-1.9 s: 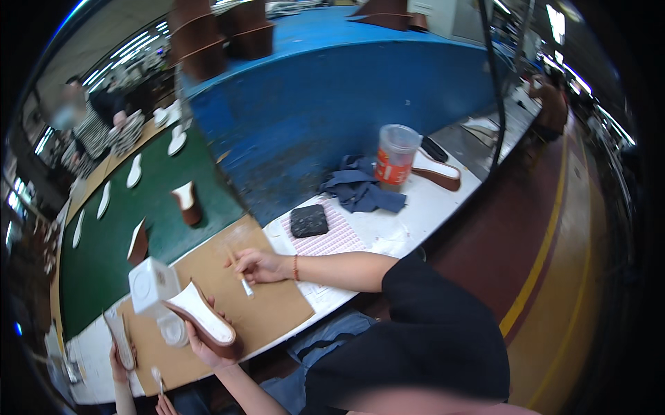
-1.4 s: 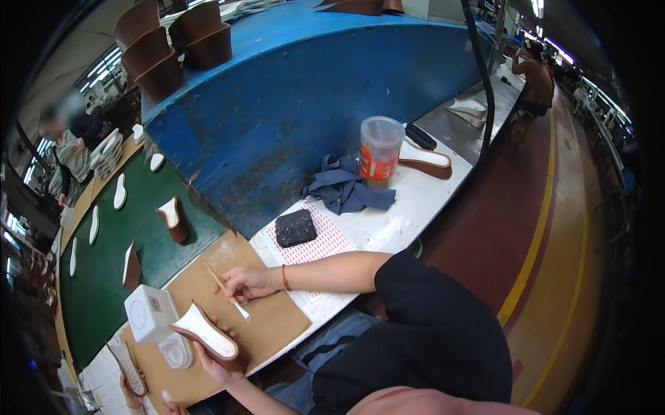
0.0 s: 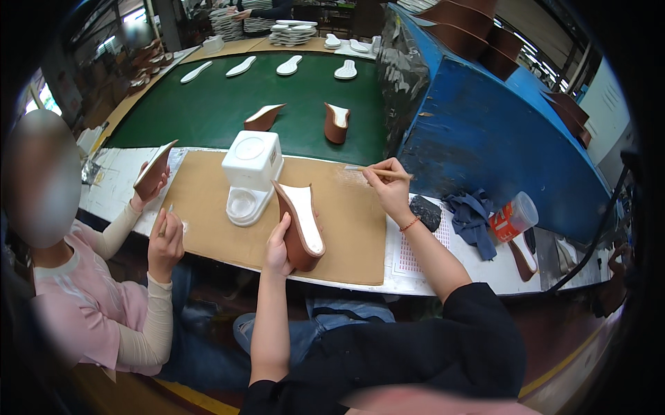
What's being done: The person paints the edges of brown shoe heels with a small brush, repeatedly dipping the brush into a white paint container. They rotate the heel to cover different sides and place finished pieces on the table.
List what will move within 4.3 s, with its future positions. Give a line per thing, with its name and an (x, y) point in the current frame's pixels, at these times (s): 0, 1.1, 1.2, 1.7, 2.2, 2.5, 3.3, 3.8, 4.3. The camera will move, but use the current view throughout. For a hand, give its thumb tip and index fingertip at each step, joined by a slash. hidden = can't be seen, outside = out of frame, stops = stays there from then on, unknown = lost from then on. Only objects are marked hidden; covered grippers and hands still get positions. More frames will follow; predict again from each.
brown wedge heel with white core: (299, 226) (304, 228) (304, 227) (304, 224) (305, 228) (304, 228) (320, 229) stops
small wooden-handled paintbrush: (380, 172) (369, 196) (370, 198) (368, 176) (383, 194) (357, 217) (348, 210) stops
left hand: (287, 216)/(308, 210) (289, 216)/(308, 210) (290, 216)/(309, 210) (290, 213)/(308, 207) (290, 218)/(306, 212) (283, 219)/(303, 214) (285, 222)/(280, 207) (420, 261)/(476, 267) (415, 251)/(487, 208)
right hand: (366, 171)/(373, 169) (370, 191)/(367, 191) (372, 196)/(369, 195) (358, 175)/(367, 176) (371, 194)/(370, 190) (348, 221)/(345, 213) (340, 225)/(342, 208) stops

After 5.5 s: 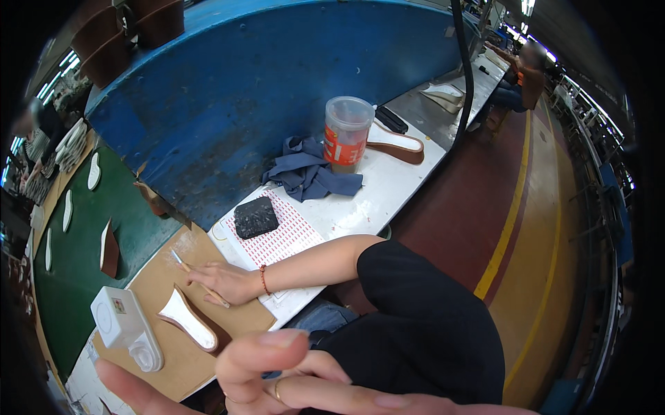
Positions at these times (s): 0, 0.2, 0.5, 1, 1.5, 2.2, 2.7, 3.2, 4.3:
left hand: outside/(257, 304) outside/(270, 295) outside/(292, 295) outside/(297, 297) unknown
right hand: (207, 298)/(192, 284) (208, 299)/(193, 283) (209, 299)/(192, 282) (209, 297)/(181, 267) (212, 298)/(195, 279) (208, 285)/(191, 270) (210, 284)/(194, 271) (215, 284)/(201, 276) (208, 294)/(192, 285)

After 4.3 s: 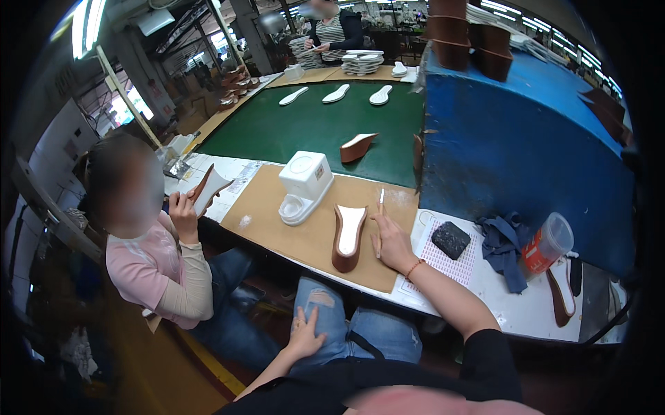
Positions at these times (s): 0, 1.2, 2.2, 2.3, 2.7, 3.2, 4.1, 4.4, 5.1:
brown wedge heel with white core: (348, 238) (348, 238) (348, 238) (348, 238) (348, 238) (309, 266) (289, 291) (279, 291) (269, 295)
small wooden-handled paintbrush: (379, 224) (390, 222) (378, 228) (379, 228) (392, 220) (372, 184) (308, 185) (307, 186) (301, 194)
left hand: (326, 334)/(314, 306) (277, 379)/(325, 377) (405, 321)/(425, 292) (376, 305)/(383, 273) (371, 271)/(326, 236) (318, 294)/(298, 266) (293, 302)/(304, 277) (280, 293)/(296, 275) (273, 295)/(275, 265)
right hand: (376, 235)/(375, 219) (384, 232)/(383, 218) (380, 238)/(371, 222) (382, 239)/(371, 221) (386, 220)/(378, 205) (367, 184)/(364, 176) (301, 194)/(308, 179) (300, 197)/(305, 182) (296, 192)/(306, 183)

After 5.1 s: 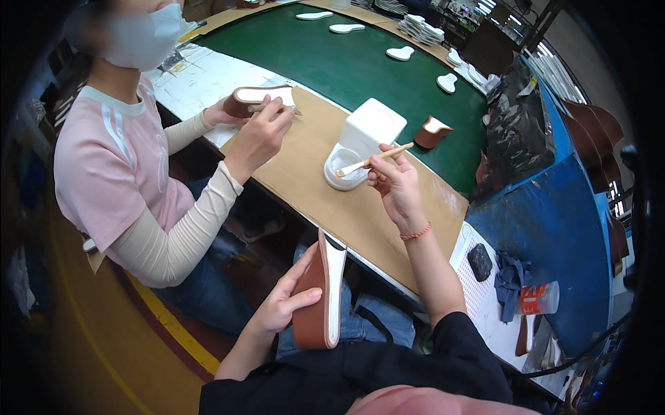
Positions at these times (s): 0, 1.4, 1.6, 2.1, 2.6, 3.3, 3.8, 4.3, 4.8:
brown wedge heel with white core: (318, 295) (409, 328) (414, 324) (422, 319) (425, 314) (428, 313) (427, 309) (426, 303) (424, 297)
small wooden-handled paintbrush: (374, 160) (517, 274) (514, 282) (513, 285) (508, 290) (515, 283) (509, 291) (503, 291) (498, 298)
left hand: (318, 291)/(316, 244) (397, 333)/(420, 280) (403, 327)/(425, 272) (413, 322)/(428, 266) (417, 316)/(423, 257) (420, 315)/(416, 254) (419, 309)/(412, 247) (416, 306)/(408, 243) (412, 301)/(402, 236)
right hand: (376, 157)/(380, 147) (496, 279)/(544, 240) (489, 281)/(545, 252) (483, 285)/(543, 261) (476, 290)/(540, 268) (487, 281)/(550, 258) (476, 290)/(543, 269) (472, 291)/(534, 274) (465, 298)/(528, 281)

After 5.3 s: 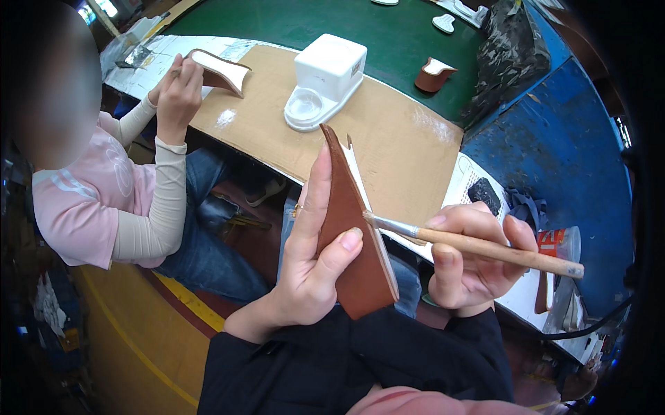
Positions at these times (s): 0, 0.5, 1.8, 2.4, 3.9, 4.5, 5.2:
brown wedge heel with white core: (356, 228) (339, 215) (258, 201) (298, 193) (326, 185) (326, 184) (348, 190)
small wooden-handled paintbrush: (474, 246) (460, 242) (334, 81) (406, 161) (472, 217) (479, 242) (491, 258)
left hand: (352, 238)/(327, 156) (334, 224)/(308, 146) (239, 214)/(266, 189) (295, 249)/(284, 183) (345, 257)/(305, 173) (342, 244)/(305, 166) (342, 214)/(341, 166)
right hand: (425, 250)/(515, 216) (414, 252)/(497, 210) (321, 91)/(333, 75) (397, 159)/(409, 110) (440, 232)/(501, 161) (437, 256)/(505, 203) (448, 264)/(525, 226)

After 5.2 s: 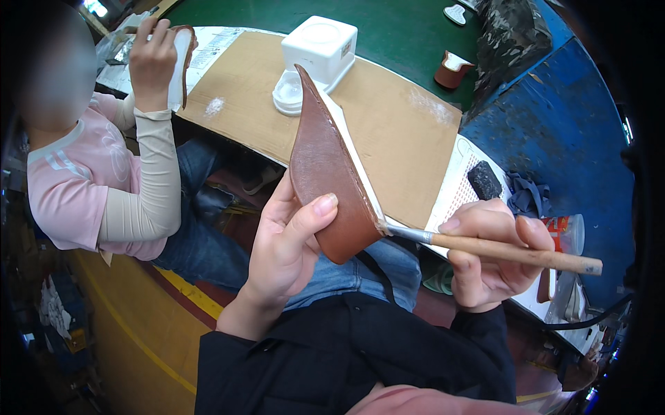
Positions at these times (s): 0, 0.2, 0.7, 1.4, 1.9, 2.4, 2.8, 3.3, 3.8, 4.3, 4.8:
brown wedge heel with white core: (335, 174) (344, 181) (351, 191) (307, 182) (286, 183) (254, 199) (286, 200) (309, 212) (312, 215) (314, 215) (329, 223)
small wooden-handled paintbrush: (492, 249) (494, 252) (493, 258) (363, 60) (315, 63) (325, 84) (441, 163) (470, 172) (486, 202) (481, 219) (473, 222)
left hand: (327, 200)/(328, 149) (330, 194)/(339, 154) (320, 180)/(355, 171) (292, 200)/(286, 165) (299, 210)/(265, 167) (285, 231)/(226, 180) (320, 235)/(255, 188) (336, 250)/(279, 204) (337, 250)/(281, 187) (338, 257)/(286, 179) (331, 252)/(307, 181)
right hand: (444, 255)/(530, 215) (444, 255)/(529, 220) (440, 253)/(526, 234) (345, 71)/(360, 50) (305, 76)/(312, 58) (328, 84)/(332, 63) (433, 173)/(461, 83) (462, 187)/(485, 94) (460, 225)/(516, 117) (435, 243)/(529, 152) (420, 236)/(520, 167)

